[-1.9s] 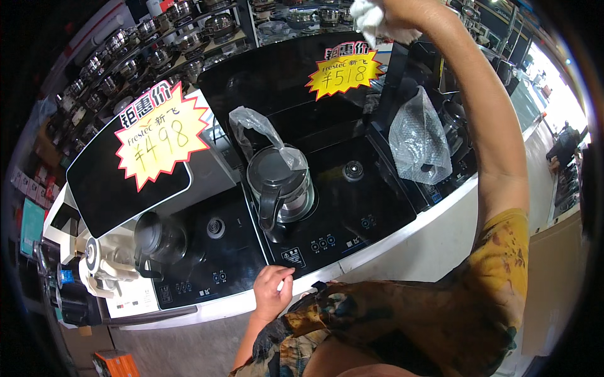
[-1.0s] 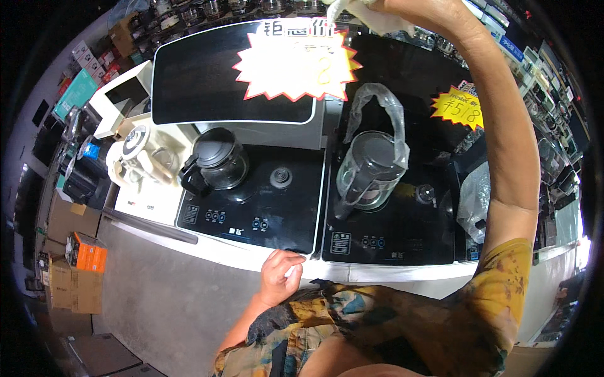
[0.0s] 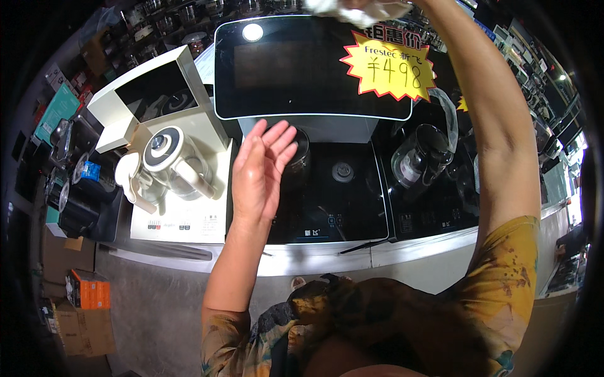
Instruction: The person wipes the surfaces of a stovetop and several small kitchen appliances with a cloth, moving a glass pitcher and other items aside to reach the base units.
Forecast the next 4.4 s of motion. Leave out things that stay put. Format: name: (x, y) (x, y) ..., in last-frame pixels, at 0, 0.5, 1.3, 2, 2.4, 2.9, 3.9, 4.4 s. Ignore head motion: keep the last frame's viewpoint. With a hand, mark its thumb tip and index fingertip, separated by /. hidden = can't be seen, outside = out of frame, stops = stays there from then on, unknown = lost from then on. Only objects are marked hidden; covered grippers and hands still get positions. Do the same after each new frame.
white cleaning cloth: (359, 10) (393, 3) (183, 200) (345, 262) (394, 239) (348, 218) (348, 164) (304, 159)
glass kettle with dark gray lid and black handle: (294, 156) (294, 156) (294, 156) (294, 156) (294, 156) (283, 160) (243, 190) (190, 229)
left hand: (255, 134)/(269, 121) (229, 130)/(241, 122) (200, 152)/(231, 121) (296, 276)/(306, 249) (221, 216)/(210, 201) (248, 191)/(242, 178) (207, 232)/(203, 222) (169, 280)/(168, 273)
right hand: (353, 12)/(336, 5) outside (213, 192)/(180, 174) (355, 275)/(349, 245) (387, 255)/(408, 221) (359, 222)/(364, 204) (356, 142)/(358, 139) (277, 151)/(281, 145)

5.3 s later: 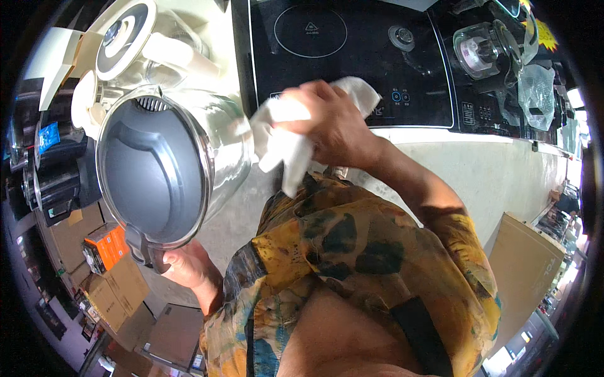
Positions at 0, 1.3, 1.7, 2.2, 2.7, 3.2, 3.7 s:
white cleaning cloth: (297, 127) (368, 64) (384, 49) (416, 34) (390, 66) (383, 95) (365, 78)
glass kettle with dark gray lid and black handle: (172, 162) (328, 12) (324, 11) (315, 12) (310, 19) stops
left hand: (163, 257)/(140, 222) (281, 51)/(268, 54) (276, 50)/(268, 55) (270, 69)/(257, 53) (261, 99)/(253, 87) (267, 96)/(257, 85) (255, 94)/(252, 77)
right hand: (297, 144)/(278, 127) (376, 75)/(374, 50) (389, 57)/(379, 47) (424, 28)/(428, 20) (405, 78)/(409, 52) (398, 106)/(397, 92) (368, 101)/(375, 81)

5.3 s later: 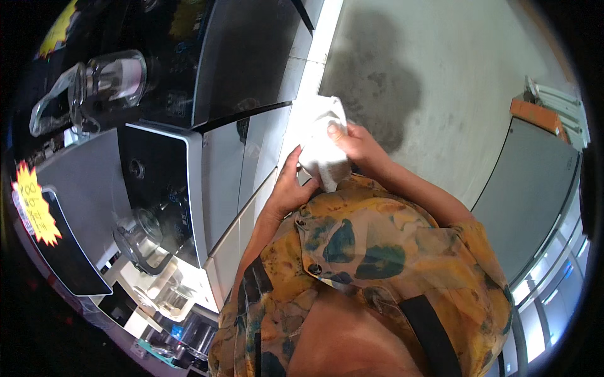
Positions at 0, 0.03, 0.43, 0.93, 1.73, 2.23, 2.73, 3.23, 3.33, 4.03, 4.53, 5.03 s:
white cleaning cloth: (323, 141) (321, 141) (317, 151) (309, 172) (346, 113) (326, 36) (323, 6) (265, 6) (239, 63) (224, 88) (281, 27) (292, 25)
left hand: (316, 176)/(303, 147) (323, 177)/(309, 149) (293, 162)/(296, 156) (259, 188)/(275, 168) (300, 123)/(314, 117) (280, 122)/(286, 119) (282, 111)/(284, 107) (292, 118)/(296, 116) (291, 120)/(295, 118) (288, 122)/(292, 121) (291, 130)/(295, 128) (292, 124)/(295, 123)
right hand: (328, 127)/(320, 133) (326, 129)/(316, 132) (338, 167)/(333, 137) (352, 169)/(350, 138) (362, 94)/(342, 95) (330, 21)/(314, 19) outside (242, 2)/outside (236, 90)/(230, 83) (238, 123)/(233, 123) (274, 25)/(274, 14) (282, 32)/(291, 16)

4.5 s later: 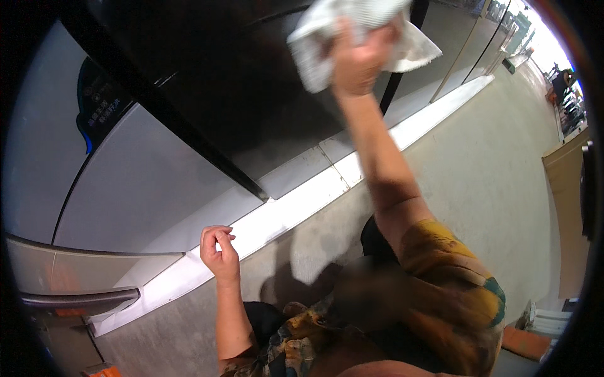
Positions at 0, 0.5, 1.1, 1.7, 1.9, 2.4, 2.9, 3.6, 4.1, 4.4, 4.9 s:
white cleaning cloth: (354, 38) (361, 82) (321, 84) (324, 112) (264, 126) (350, 147) (241, 178) (199, 202) (74, 235) (198, 228) (27, 187)
left hand: (219, 229)/(227, 232) (229, 224)/(236, 226) (237, 217)/(243, 220) (241, 222)/(245, 225) (245, 223)/(249, 225) (250, 226)/(255, 228) (267, 236)/(264, 236) (249, 246)/(246, 248) (235, 254)/(234, 256) (225, 263)/(222, 265) (229, 243)/(228, 246)
right hand: (348, 23)/(365, 5) (341, 80)/(371, 70) (326, 51)/(341, 36) (324, 138)/(307, 124) (266, 154)/(254, 159) (354, 165)/(354, 164) (256, 198)/(250, 199) (212, 211)/(193, 216) (73, 241)/(72, 252) (195, 237)/(190, 235) unknown

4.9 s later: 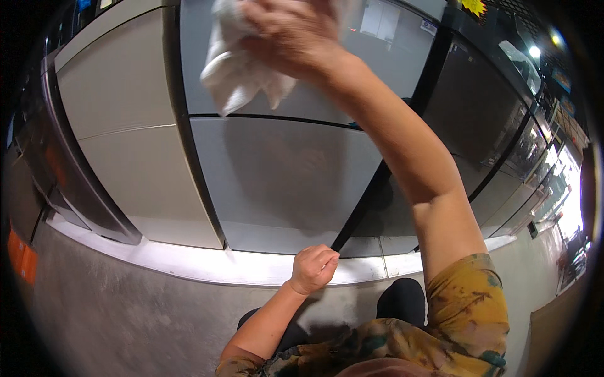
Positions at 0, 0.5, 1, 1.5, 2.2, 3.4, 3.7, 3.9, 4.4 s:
white cleaning cloth: (260, 52) (340, 69) (225, 202) (313, 206) (357, 202) (436, 217) (414, 252) (453, 216) (432, 239)
left hand: (334, 256)/(333, 258) (321, 258)/(320, 260) (351, 294)/(349, 290) (358, 293)/(356, 288) (364, 297)/(369, 289) (365, 294)/(368, 293) (363, 291)/(365, 291) (365, 287)/(367, 287) (362, 285)/(365, 285)
right hand: (252, 38)/(250, 8) (316, 47)/(343, 16) (215, 215)/(204, 202) (306, 220)/(294, 212) (366, 179)/(360, 173) (433, 217)/(442, 211) (419, 246)/(424, 244) (469, 213)/(477, 209) (426, 240)/(431, 234)

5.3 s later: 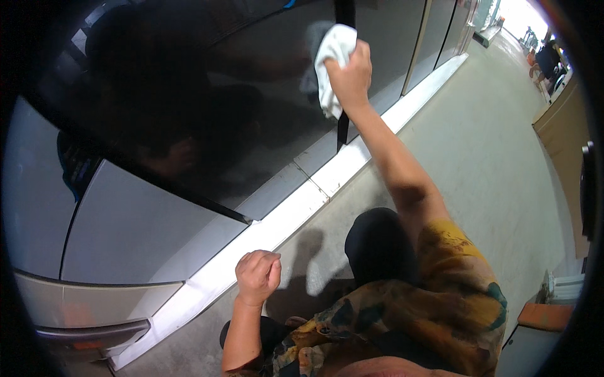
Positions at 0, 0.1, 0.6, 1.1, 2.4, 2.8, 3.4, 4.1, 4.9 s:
white cleaning cloth: (334, 66) (323, 41) (202, 134) (195, 236) hidden hidden hidden (15, 165) (38, 109)
left hand: (276, 258)/(276, 259) (276, 258)/(276, 259) (251, 303)/(249, 305) (259, 313)/(275, 313) unknown
right hand: (329, 59)/(348, 42) (314, 31)/(339, 8) (207, 153)/(195, 127) (212, 244)/(190, 254) unknown

